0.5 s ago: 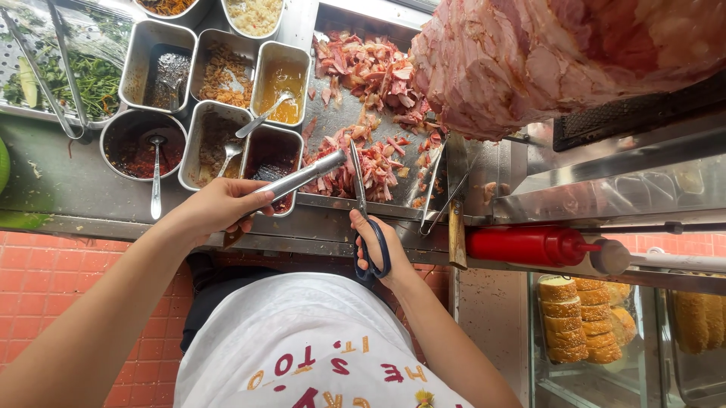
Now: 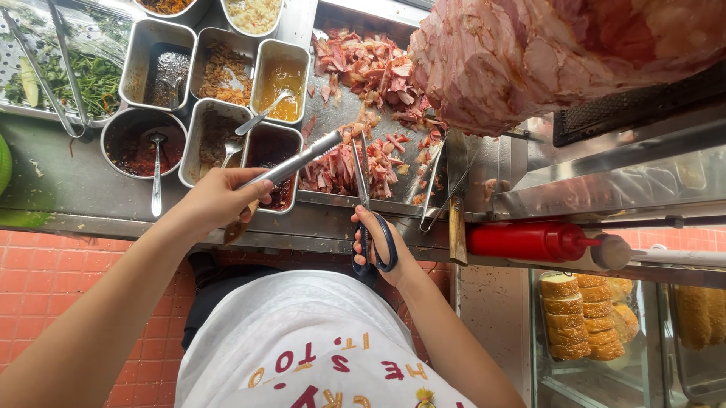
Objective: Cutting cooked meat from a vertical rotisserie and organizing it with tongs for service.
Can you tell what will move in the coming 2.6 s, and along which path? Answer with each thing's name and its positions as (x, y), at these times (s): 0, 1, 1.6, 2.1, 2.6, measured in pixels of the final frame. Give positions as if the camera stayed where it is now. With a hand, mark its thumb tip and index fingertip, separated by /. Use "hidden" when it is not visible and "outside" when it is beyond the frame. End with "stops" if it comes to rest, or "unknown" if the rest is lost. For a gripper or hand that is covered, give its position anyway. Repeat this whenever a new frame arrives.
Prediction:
metal serving tongs: (290, 165) (312, 143) (320, 96) (310, 117) (300, 179)
dark-handled kitchen scissors: (366, 207) (392, 224) (391, 220) (381, 216) (362, 196)
slice of cooked meat: hidden hidden hidden (364, 83) (354, 148)
left hand: (268, 185)/(274, 181) (299, 149)/(296, 140) (325, 99)/(314, 119) (300, 130)/(305, 135) (283, 194)/(290, 200)
right hand: (361, 208)/(354, 222) (387, 227)/(376, 234) (384, 223)/(375, 230) (374, 219)/(365, 226) (361, 194)/(349, 208)

